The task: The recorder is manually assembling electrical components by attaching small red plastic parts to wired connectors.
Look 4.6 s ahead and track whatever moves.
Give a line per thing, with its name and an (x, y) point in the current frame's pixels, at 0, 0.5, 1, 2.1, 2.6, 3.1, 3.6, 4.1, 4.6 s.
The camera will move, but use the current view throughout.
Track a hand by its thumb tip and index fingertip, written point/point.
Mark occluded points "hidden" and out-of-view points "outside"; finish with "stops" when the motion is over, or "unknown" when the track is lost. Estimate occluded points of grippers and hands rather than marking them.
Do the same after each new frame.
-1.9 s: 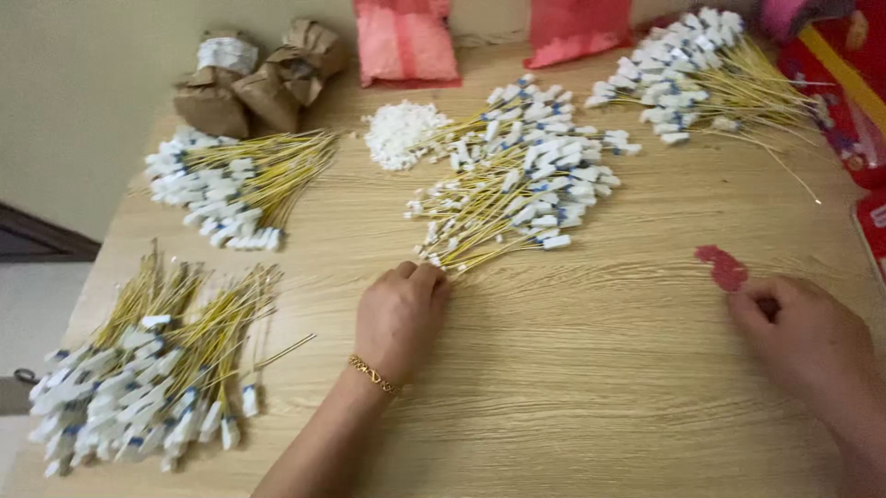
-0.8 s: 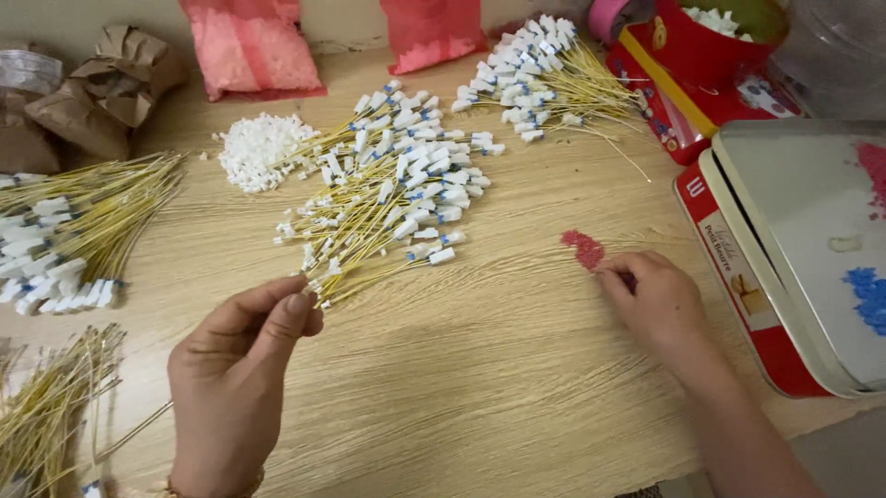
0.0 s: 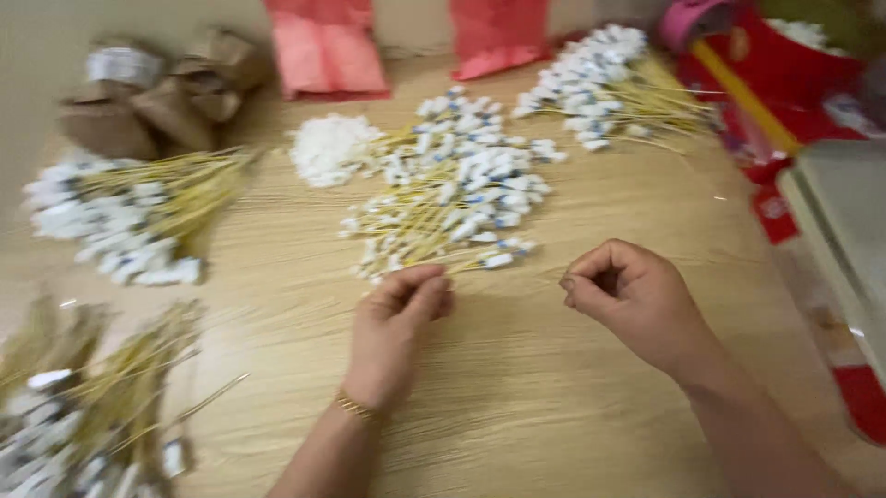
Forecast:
yellow wire with white connector: (473, 264) (466, 270) (462, 283) (472, 301) (480, 305) (481, 314) (471, 338) stops
left hand: (438, 285)/(438, 271) (433, 290)/(432, 277) (439, 296)/(422, 270) (448, 311)/(430, 274) (449, 322)/(431, 276) (447, 333)/(433, 277) (396, 299)/(387, 297) (386, 296)/(382, 294) (416, 305)/(414, 297)
right hand: (572, 290)/(575, 281) (470, 279)/(458, 274) (466, 300)/(454, 283) (459, 305)/(451, 305) (472, 323)/(462, 318) (471, 323)/(450, 317) (635, 297)/(631, 293) (613, 284)/(619, 282) (499, 301)/(494, 292)

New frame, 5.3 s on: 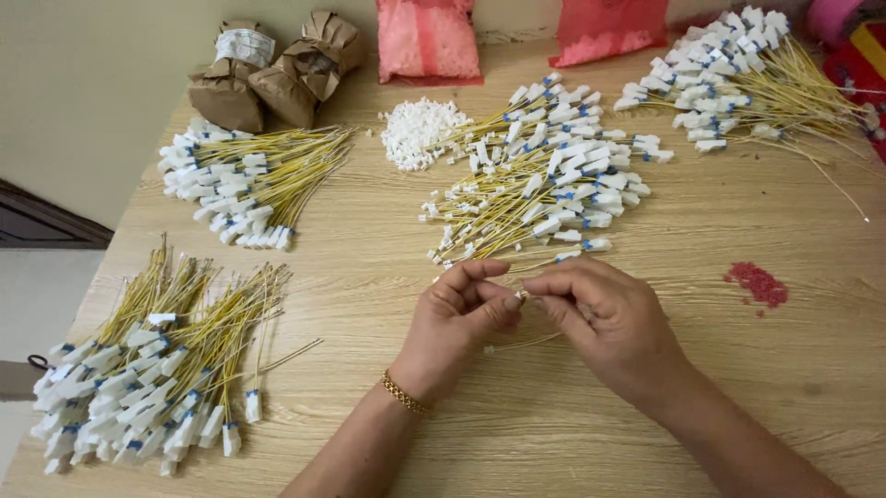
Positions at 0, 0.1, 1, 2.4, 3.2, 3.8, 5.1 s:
yellow wire with white connector: (543, 286) (542, 289) (540, 294) (544, 305) (549, 311) (578, 309) (552, 328)
left hand: (516, 302)/(503, 269) (519, 302)/(505, 268) (519, 307)/(507, 271) (515, 312)/(503, 272) (518, 320)/(508, 272) (519, 331)/(517, 278) (481, 283)/(482, 274)
right hand: (539, 302)/(529, 293) (542, 298)/(535, 289) (530, 302)/(521, 300) (536, 316)/(525, 310) (539, 320)/(524, 310) (539, 325)/(525, 320) (648, 303)/(639, 289)

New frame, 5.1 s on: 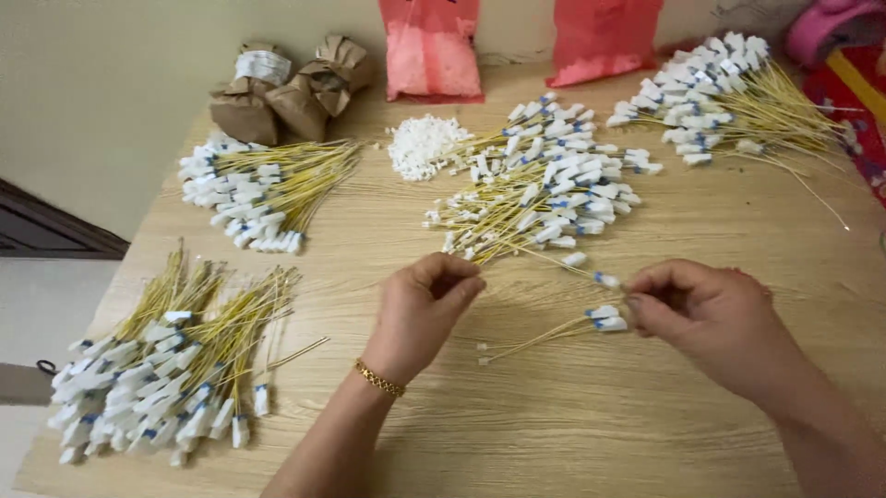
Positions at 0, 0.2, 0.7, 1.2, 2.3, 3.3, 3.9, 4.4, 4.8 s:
yellow wire with white connector: (523, 268) (528, 282) (534, 300) (543, 313) (549, 323) (556, 328) (544, 330) stops
yellow wire with white connector: (561, 263) (561, 263) (561, 263) (561, 263) (561, 263) (561, 263) (561, 263) (607, 300) (585, 280)
left hand: (478, 288)/(480, 280) (492, 291)/(496, 282) (508, 302)/(496, 273) (511, 316)/(502, 279) (515, 324)/(508, 285) (522, 337)/(521, 293) (504, 308)/(504, 300) (522, 287)/(519, 279) (509, 288)/(514, 280)
right hand: (639, 310)/(631, 295) (564, 306)/(546, 288) (519, 297)/(512, 295) (525, 312)/(519, 310) (529, 325)/(525, 322) (536, 334)/(533, 337) (715, 299)/(707, 277) (761, 308)/(752, 297) (744, 295)/(749, 303)

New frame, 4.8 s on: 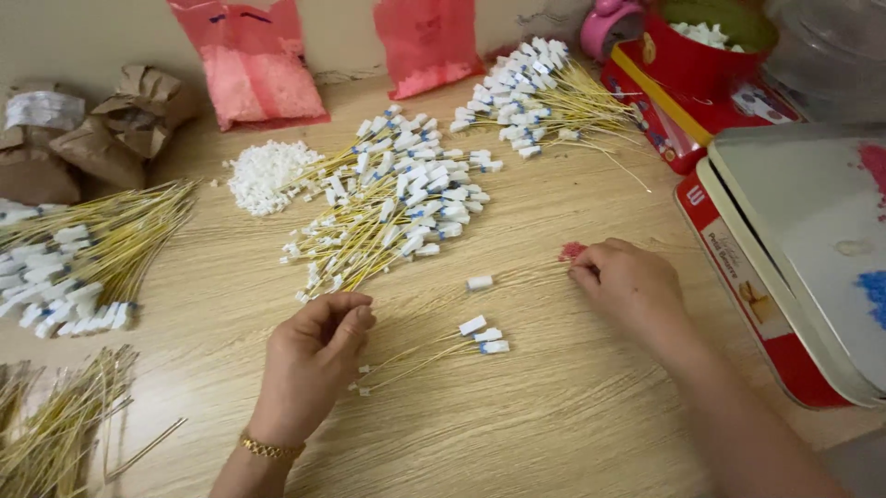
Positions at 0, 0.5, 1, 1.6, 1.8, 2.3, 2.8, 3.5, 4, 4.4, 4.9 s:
yellow wire with white connector: (426, 297) (396, 302) (387, 306) (403, 300) (410, 308) (400, 319) (402, 322) (405, 327) (416, 333) (408, 339) (408, 339)
left hand: (368, 318)/(374, 307) (357, 314)/(365, 308) (356, 320)/(343, 297) (364, 325)/(349, 297) (360, 329)/(348, 296) (358, 327)/(345, 292) (355, 328)/(344, 291) (365, 335)/(352, 295) (373, 353)/(361, 301) (351, 374)/(345, 347) (320, 340)/(311, 337)
right hand: (578, 269)/(585, 274) (417, 326)/(419, 311) (385, 318)/(375, 310) (370, 319)/(368, 322) (377, 323)/(373, 325) (371, 322)/(365, 327) (377, 332)/(370, 328) (377, 337)/(370, 342) (393, 354)/(389, 354) (388, 332)/(374, 325) (627, 305)/(628, 300)

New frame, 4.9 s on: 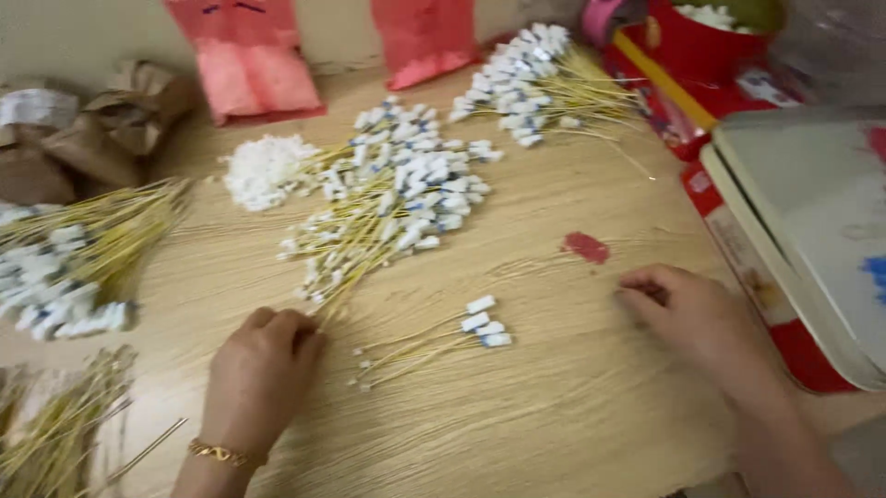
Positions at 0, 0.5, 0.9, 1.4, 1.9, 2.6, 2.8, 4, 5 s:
yellow wire with white connector: (363, 274) (365, 266) (384, 268) (373, 274) (361, 293) (372, 298) (385, 294) (393, 318) (419, 336)
left hand: (319, 337)/(310, 334) (317, 317)/(313, 311) (349, 321)/(348, 307) (325, 312)/(329, 297) (328, 316)/(317, 292) (338, 335)/(327, 299) (341, 337)/(334, 300) (350, 339)/(337, 300) (344, 348)/(344, 324)
right hand: (628, 298)/(629, 292) (583, 275)/(591, 275) (442, 310)/(434, 295) (375, 330)/(364, 311) (369, 316)/(353, 302) (360, 324)/(350, 324) (358, 330)/(350, 323) (360, 334)/(353, 336) (384, 357)/(373, 361)

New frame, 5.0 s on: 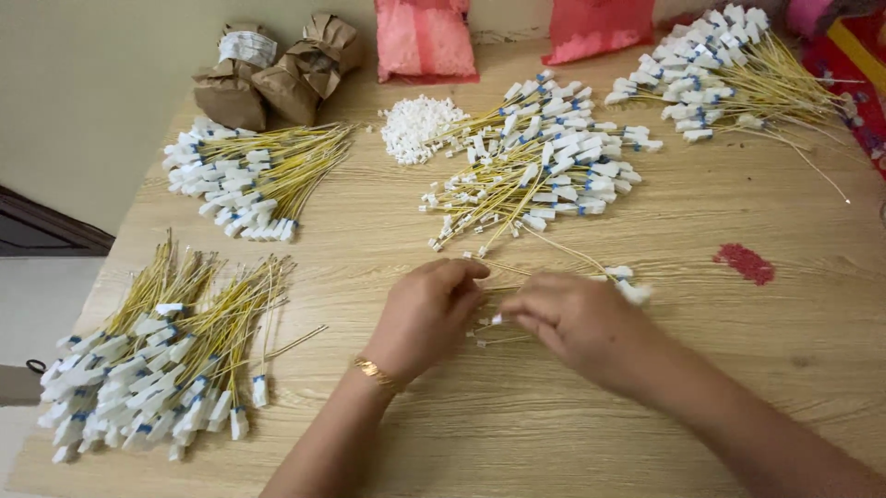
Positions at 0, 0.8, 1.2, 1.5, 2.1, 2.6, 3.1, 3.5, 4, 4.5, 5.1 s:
yellow wire with white connector: hidden (502, 270) (516, 268) (519, 270) (526, 271) (523, 274) (540, 284) (540, 287) (548, 289) (524, 308) (524, 308)
left hand: (479, 299)/(484, 277) (464, 260)/(461, 253) (471, 251)/(478, 242) (457, 247)/(465, 244) (481, 271)/(480, 243) (487, 277)/(482, 244) (491, 283)/(489, 247) (493, 281)/(485, 243) (498, 289)/(491, 241) (480, 320)/(486, 297) (537, 230)/(531, 222)
right hand: (523, 317)/(510, 318) (772, 292)/(765, 283) (731, 257)/(733, 261) (715, 254)/(710, 250) (519, 283)/(502, 268) (520, 276)/(507, 265) (511, 286)/(512, 281) (510, 282)/(506, 281) (524, 301)/(518, 298) (549, 305)/(530, 297) (799, 302)/(795, 288)

